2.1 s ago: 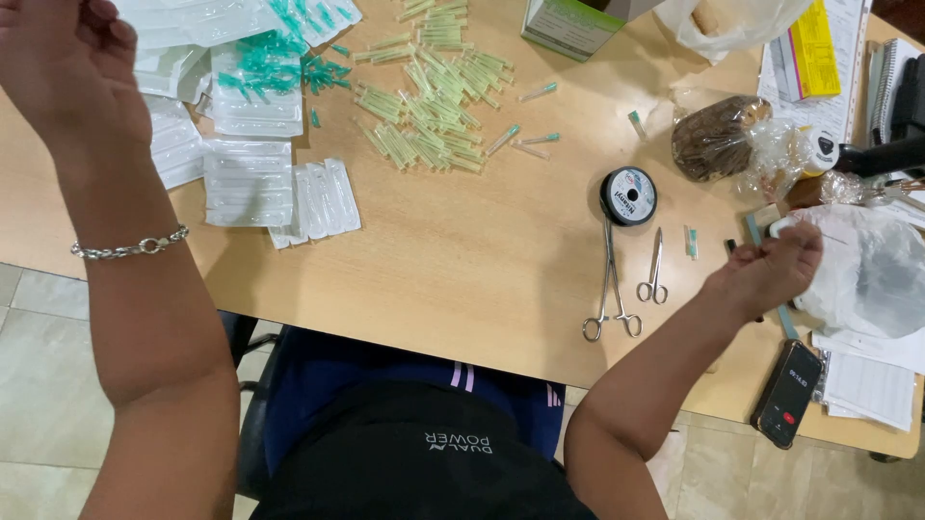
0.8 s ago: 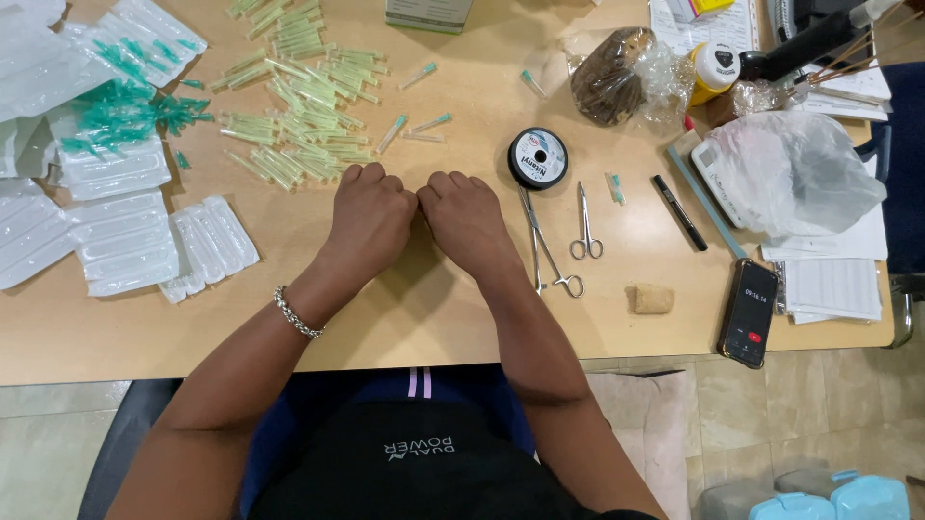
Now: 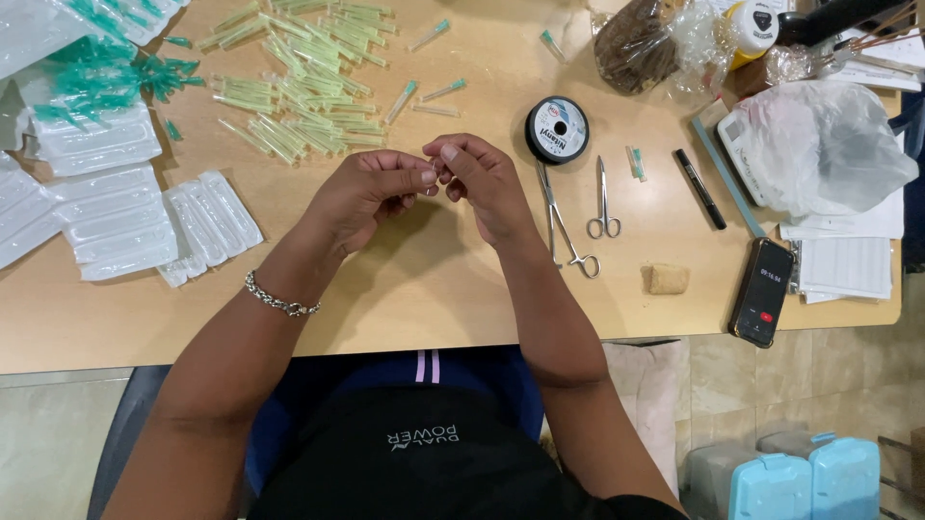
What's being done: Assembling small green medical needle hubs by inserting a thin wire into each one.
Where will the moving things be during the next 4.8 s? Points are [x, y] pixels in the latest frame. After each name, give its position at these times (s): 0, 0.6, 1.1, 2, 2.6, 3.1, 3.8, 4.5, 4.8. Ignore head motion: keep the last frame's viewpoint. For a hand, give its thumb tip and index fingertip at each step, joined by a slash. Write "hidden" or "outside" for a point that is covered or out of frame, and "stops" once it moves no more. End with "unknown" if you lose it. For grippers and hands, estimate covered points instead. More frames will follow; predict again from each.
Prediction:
long steel needle-holder forceps: [556, 220] [556, 220] [556, 220] [556, 220] [556, 220] [556, 220] [556, 220] [542, 244] [554, 239]
right hand: [446, 148]/[433, 151] [447, 153]/[436, 156] [444, 155]/[444, 162] [447, 156]/[448, 160] [446, 156]/[443, 155] [453, 150]/[452, 150] [456, 189]/[457, 169] [548, 308]/[574, 275] [547, 305]/[569, 284]

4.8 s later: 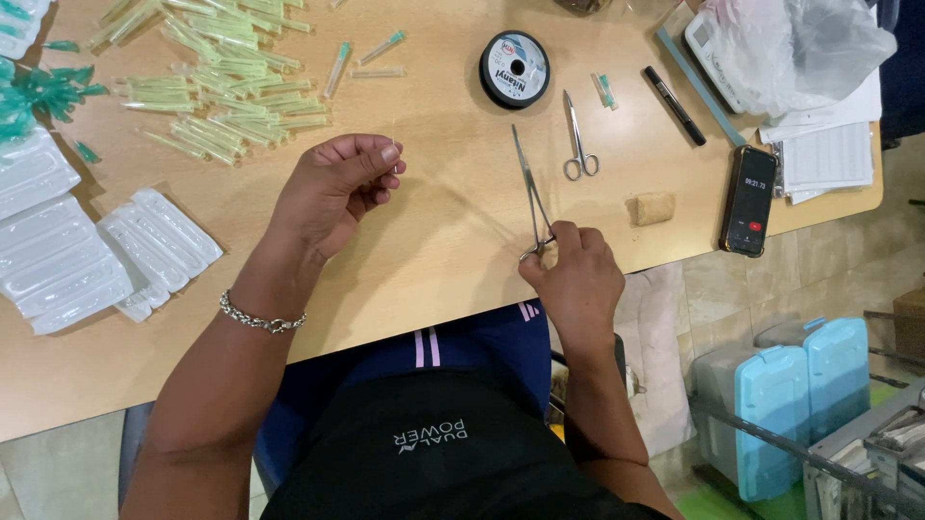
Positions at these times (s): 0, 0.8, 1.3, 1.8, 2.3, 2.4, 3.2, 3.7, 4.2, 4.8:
long steel needle-holder forceps: [532, 191] [430, 209] stops
thin metal needle with fine thread: [400, 149] [421, 170] [426, 177] [424, 178] [426, 179] [425, 178] [414, 166] [425, 179] stops
left hand: [396, 149]/[392, 149] [423, 173]/[416, 170] [429, 182]/[423, 174] [426, 181]/[420, 172] [422, 186]/[420, 179] [421, 185]/[420, 177] [415, 168]/[412, 163] [425, 186]/[424, 178] stops
right hand: [537, 261]/[556, 236] [492, 288]/[413, 288] [506, 282]/[425, 286] [496, 278]/[438, 293] [476, 272]/[455, 297] [484, 273]/[456, 296] [516, 290]/[427, 305] [515, 278]/[432, 298] [506, 272]/[438, 298] [498, 259]/[449, 296]

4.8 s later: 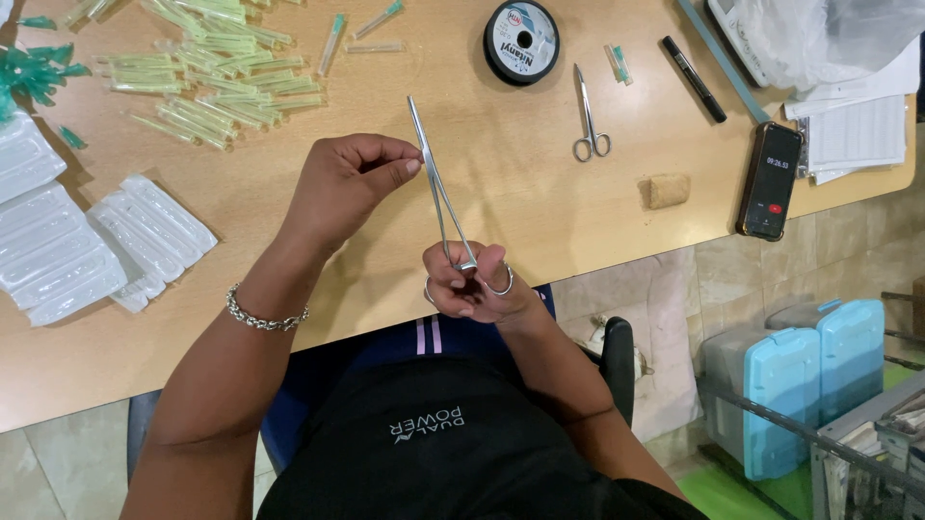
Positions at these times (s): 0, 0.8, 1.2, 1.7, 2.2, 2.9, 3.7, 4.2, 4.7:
long steel needle-holder forceps: [438, 191] [433, 194] [434, 192] [435, 190] [436, 190] [437, 189] [581, 154] [557, 159] [557, 159]
thin metal needle with fine thread: [422, 159] [426, 161] [420, 157] [421, 158] [421, 159] [421, 160] [410, 143] stops
left hand: [421, 164]/[422, 156] [419, 171]/[422, 157] [415, 169]/[418, 155] [412, 168]/[418, 151] [411, 170]/[417, 151] [411, 172]/[418, 152] [412, 163]/[409, 128] [409, 157]/[407, 147] [400, 163]/[400, 157]
right hand: [505, 245]/[454, 282] [511, 253]/[431, 283] [494, 249]/[442, 281] [499, 243]/[444, 282] [493, 249]/[452, 285] [495, 251]/[455, 286] [548, 207]/[571, 209] [535, 188]/[541, 168] [412, 134]/[413, 130]

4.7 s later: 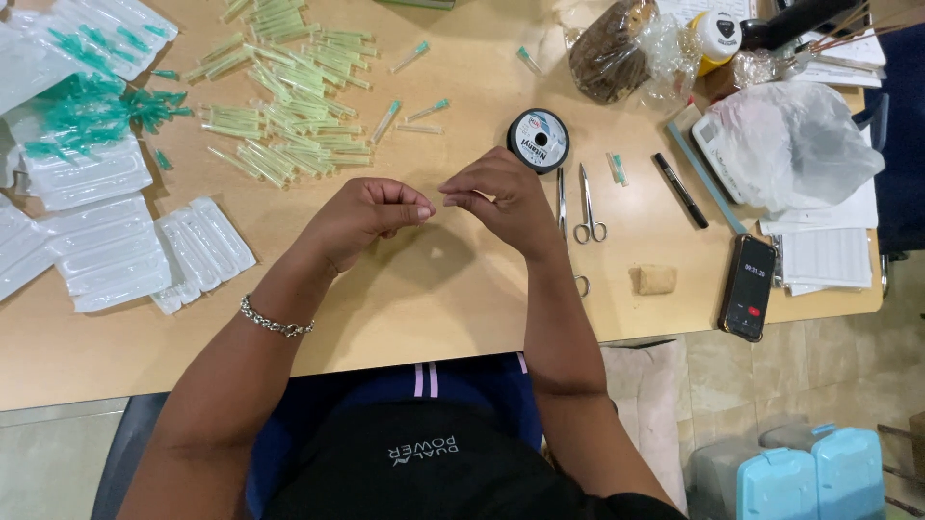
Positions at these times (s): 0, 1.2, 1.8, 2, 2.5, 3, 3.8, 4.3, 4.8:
thin metal needle with fine thread: [435, 207] [413, 200] [425, 199] [453, 176] [446, 180] [442, 183] [430, 177] [435, 181] [440, 199]
left hand: [427, 217]/[427, 213] [404, 174]/[410, 149] [415, 182]/[422, 153] [441, 218]/[452, 194] [434, 212]/[446, 194] [429, 205]/[440, 188] [415, 183]/[430, 169] [421, 192]/[437, 179] [431, 206]/[436, 194]
right hand: [442, 195]/[444, 191] [418, 202]/[419, 206] [428, 198]/[426, 203] [459, 167]/[456, 175] [450, 169]/[450, 175] [447, 173]/[445, 178] [437, 183]/[432, 190] [443, 174]/[441, 178] [446, 171]/[450, 174]

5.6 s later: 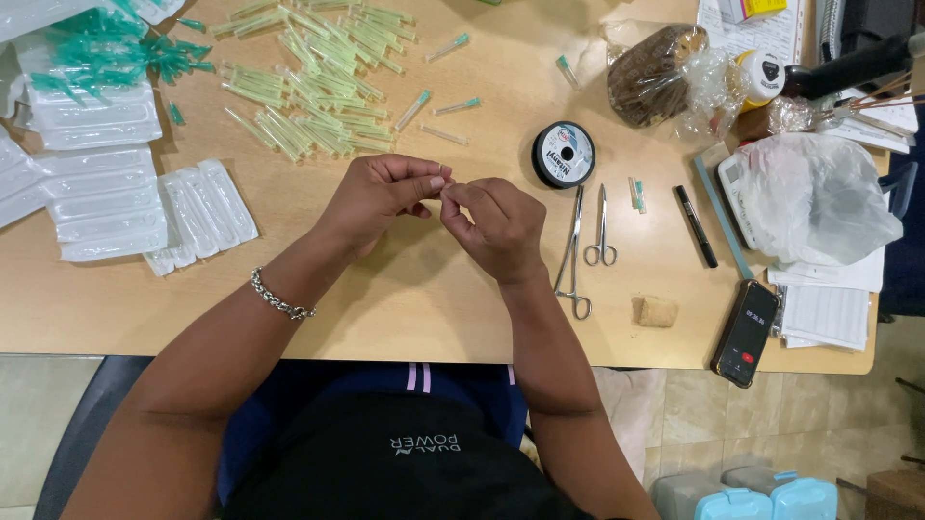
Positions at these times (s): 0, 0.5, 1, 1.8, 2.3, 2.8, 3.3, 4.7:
thin metal needle with fine thread: [445, 183] [449, 190] [449, 214] [442, 198] [448, 186] [440, 182] [443, 183] [433, 199]
left hand: [444, 183]/[446, 176] [445, 197]/[442, 184] [446, 230]/[439, 188] [436, 215]/[438, 176] [438, 188]/[444, 185] [428, 184]/[433, 187] [430, 184]/[435, 186] [423, 203]/[427, 201]
right hand: [457, 187]/[449, 194] [464, 190]/[468, 160] [451, 224]/[447, 187] [447, 190]/[446, 192] [456, 179]/[456, 184] [432, 221]/[447, 152] [438, 203]/[453, 163] [429, 214]/[438, 181]

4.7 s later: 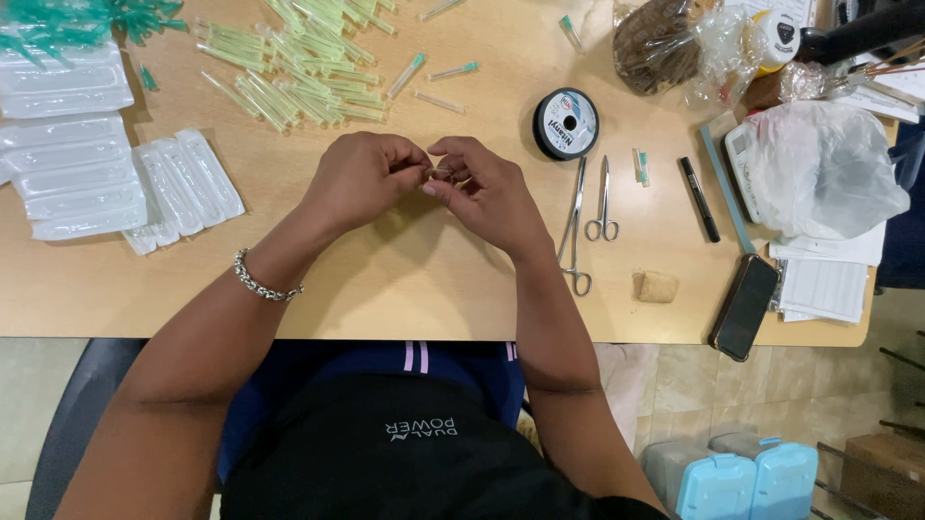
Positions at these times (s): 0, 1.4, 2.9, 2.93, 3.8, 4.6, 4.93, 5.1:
thin metal needle with fine thread: [431, 172] [440, 165] [433, 159] stops
left hand: [419, 176]/[423, 174] [434, 165]/[433, 168] [424, 163]/[426, 165] [424, 162]/[426, 164] [439, 167]/[440, 166] [432, 163]/[431, 166] [422, 153]/[425, 163] [425, 156]/[429, 165]
right hand: [426, 188]/[435, 153] [447, 159]/[446, 162] [434, 171]/[435, 142] [433, 173]/[435, 142] [450, 156]/[448, 155] [442, 161]/[439, 155] [420, 202]/[448, 111] [429, 187]/[445, 112]

